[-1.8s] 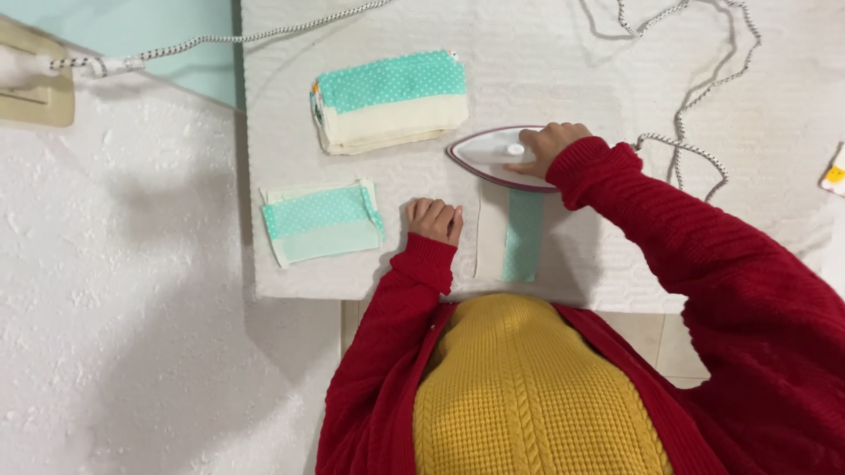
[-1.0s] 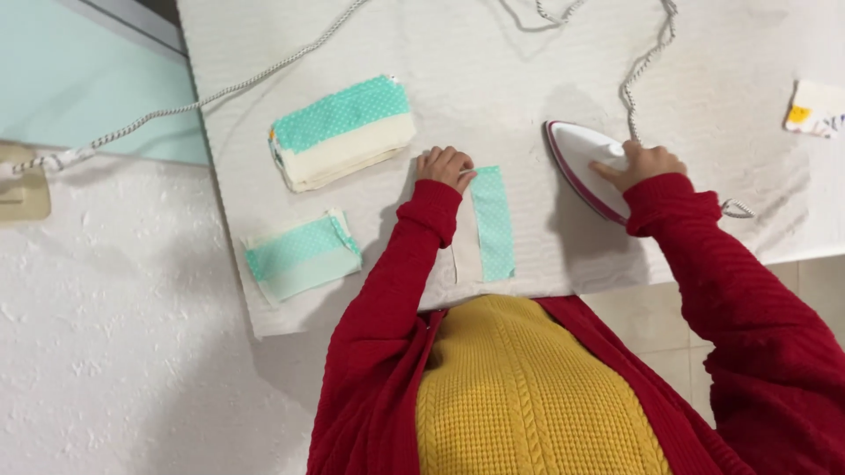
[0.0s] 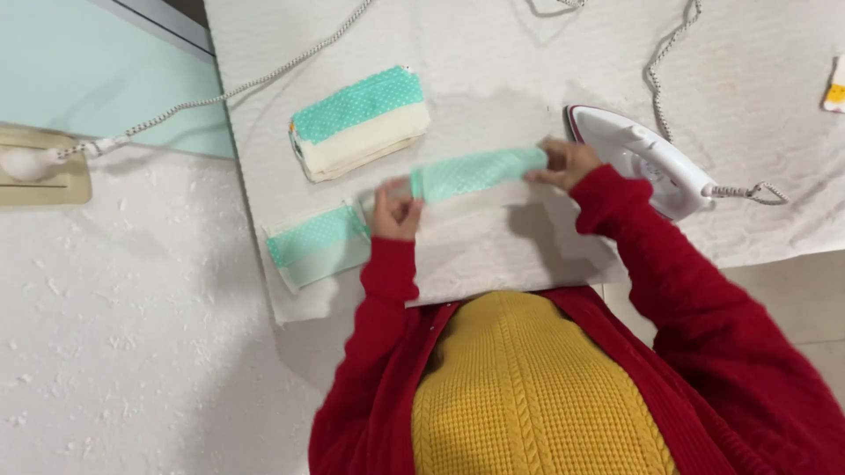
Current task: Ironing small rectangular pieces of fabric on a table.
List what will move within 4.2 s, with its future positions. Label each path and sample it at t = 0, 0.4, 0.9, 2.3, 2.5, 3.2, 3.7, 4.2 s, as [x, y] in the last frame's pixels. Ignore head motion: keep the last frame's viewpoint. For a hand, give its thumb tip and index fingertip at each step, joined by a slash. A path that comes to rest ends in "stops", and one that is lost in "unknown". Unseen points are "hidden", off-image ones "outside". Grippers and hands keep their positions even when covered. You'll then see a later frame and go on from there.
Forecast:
teal and cream fabric piece: [478, 185] [477, 242] [469, 247] [464, 244] [467, 245] [467, 244] [471, 240] [477, 245]
left hand: [424, 205]/[407, 185] [465, 263]/[453, 244] [454, 194]/[451, 188] [447, 196]/[449, 192] [447, 196]/[449, 191] [442, 199]/[448, 194] [453, 213]/[473, 190] [491, 218]/[488, 183]
right hand: [523, 181]/[522, 168] [495, 173]/[496, 152] [489, 199]/[490, 173] [505, 183]/[502, 177] [501, 190]/[498, 178] [506, 188]/[502, 186] [508, 186]/[500, 181] [509, 184]/[500, 178]

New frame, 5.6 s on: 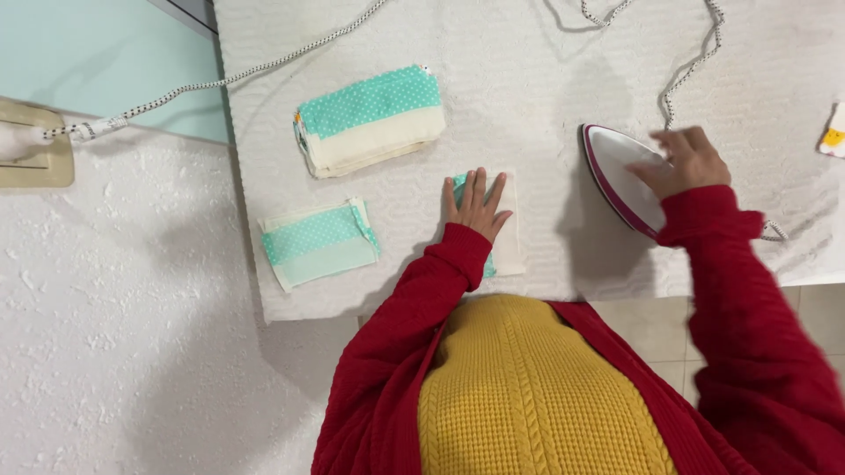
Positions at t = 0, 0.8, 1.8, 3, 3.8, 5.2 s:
white and purple iron: [644, 181] [572, 181] [562, 180] [542, 169] [628, 158] [541, 162]
left hand: [510, 214]/[502, 175] [502, 210]/[490, 172] [471, 183]/[478, 180] [444, 210]/[448, 196] [442, 204]/[448, 189] [441, 204]/[448, 188]
right hand: [630, 165]/[651, 144] [557, 191]/[588, 172] [549, 194]/[575, 173] [526, 185]/[548, 163] [604, 179]/[630, 158] [516, 179]/[542, 159]

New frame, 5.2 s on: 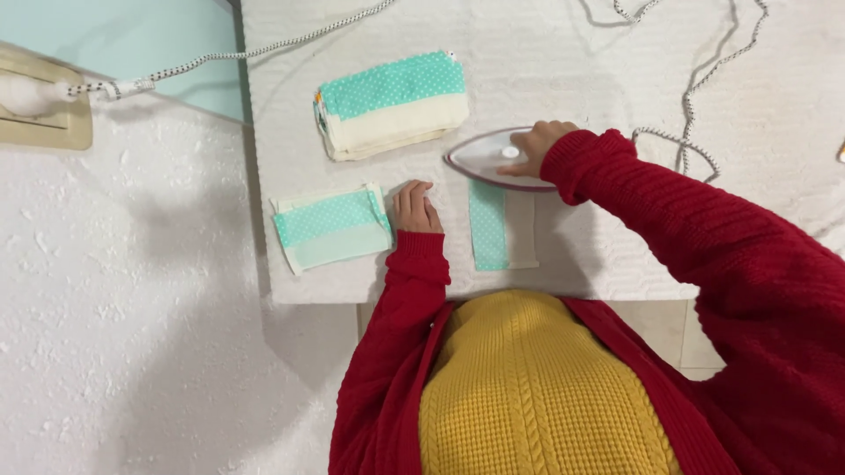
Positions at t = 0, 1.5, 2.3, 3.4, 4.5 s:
white and purple iron: [512, 158] [602, 211] [602, 211] [602, 211] [577, 174]
teal and cream fabric piece: [503, 222] [469, 231] [364, 222] [292, 245] [292, 245]
teal and cream fabric piece: [392, 103] [392, 103] [392, 103] [343, 145] [510, 166]
left hand: [424, 203]/[430, 187] [461, 182]/[459, 177] [320, 227]/[306, 216] [387, 132]/[388, 126] [442, 179]/[428, 157]
right hand: [497, 174]/[523, 152] [562, 196]/[585, 179] [419, 202]/[415, 166] [545, 203]/[548, 194] [555, 205]/[576, 208]

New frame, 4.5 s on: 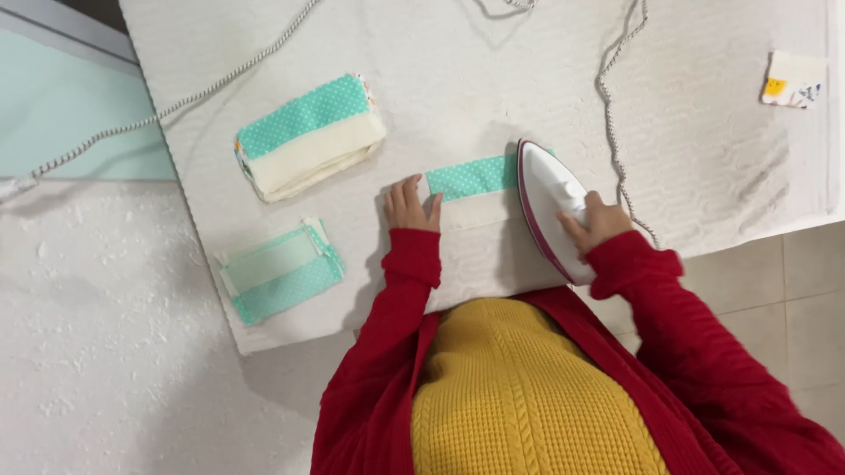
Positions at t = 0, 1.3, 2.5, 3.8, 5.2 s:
white and purple iron: [560, 211] [480, 188] [573, 170] [527, 163] [613, 140]
teal and cream fabric piece: [488, 193] [488, 193] [488, 193] [488, 193] [501, 164]
left hand: [438, 194]/[421, 174] [396, 201]/[399, 189] [416, 200]/[416, 189] [421, 185]/[411, 168] [466, 166]/[448, 145]
right hand: [559, 210]/[584, 209] [471, 188]/[495, 185] [561, 174]/[582, 179] [515, 183]/[536, 159] [487, 150]/[481, 135]

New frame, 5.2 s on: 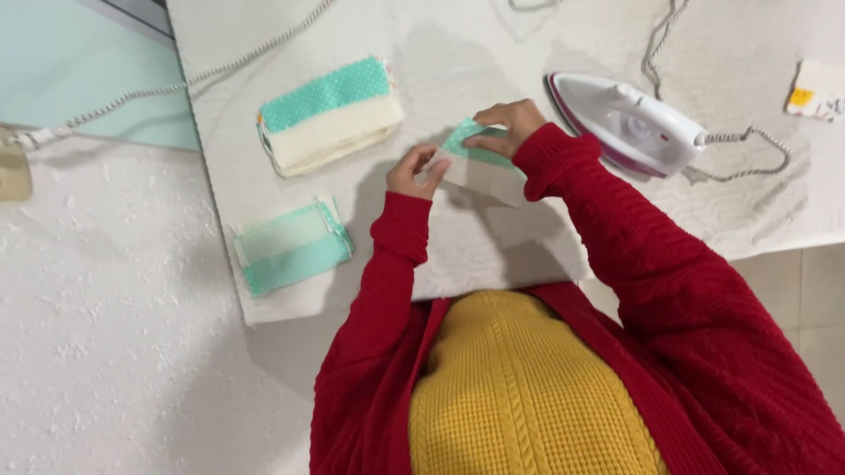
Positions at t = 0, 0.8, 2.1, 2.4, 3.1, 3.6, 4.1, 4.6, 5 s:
white and purple iron: [625, 125] [625, 125] [625, 125] [625, 125] [625, 125] [625, 125] [625, 125] [625, 125] [568, 155]
teal and cream fabric piece: [483, 164] [452, 193] [451, 241] [449, 242] [449, 245] [448, 242] [448, 240] [446, 238] [483, 235]
left hand: [450, 164]/[433, 141] [440, 246]/[461, 233] [427, 206]/[420, 198] [425, 201]/[420, 194] [436, 200]/[429, 189] [430, 200]/[433, 197] [425, 204]/[435, 191] [441, 213]/[439, 187] [442, 210]/[439, 184]
right hand: [471, 149]/[466, 133] [489, 235]/[475, 234] [443, 201]/[431, 176] [459, 195]/[460, 182] [467, 193]/[467, 190] [468, 193]/[465, 189] [471, 192]/[466, 186] [470, 189]/[466, 183] [564, 151]/[591, 122]

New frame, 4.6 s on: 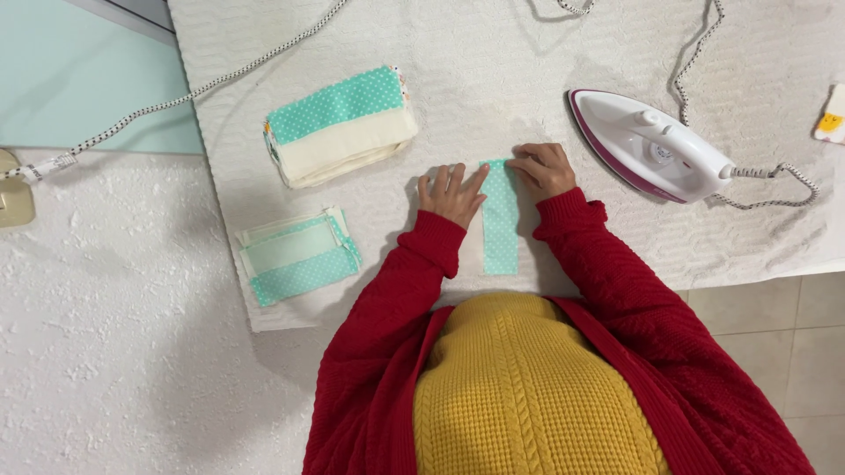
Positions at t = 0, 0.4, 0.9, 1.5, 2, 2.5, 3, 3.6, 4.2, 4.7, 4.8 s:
white and purple iron: [650, 146] [632, 131] [568, 164] [558, 159] [537, 152] [531, 152] [568, 166] [553, 158] [539, 152] [536, 164] [544, 163]
teal and cream fabric piece: [485, 219] [524, 222] stops
left hand: [481, 192]/[482, 165] [481, 190]/[481, 162] [485, 188]/[484, 159] [474, 186]/[466, 159] [447, 184]/[438, 154] [437, 185]/[429, 156] [477, 174]/[476, 160] [447, 175]/[448, 157] [446, 174]/[444, 152] [446, 176]/[443, 157] [452, 172]/[451, 156]
right hand: [515, 168]/[511, 161] [621, 130]/[654, 98] [564, 180]/[588, 151] [550, 176]/[572, 145] [528, 173]/[557, 149] [522, 171]/[549, 145] [560, 178]/[587, 155] [541, 176]/[570, 154] [527, 168]/[559, 149] [524, 177]/[554, 158] [531, 171]/[561, 158]

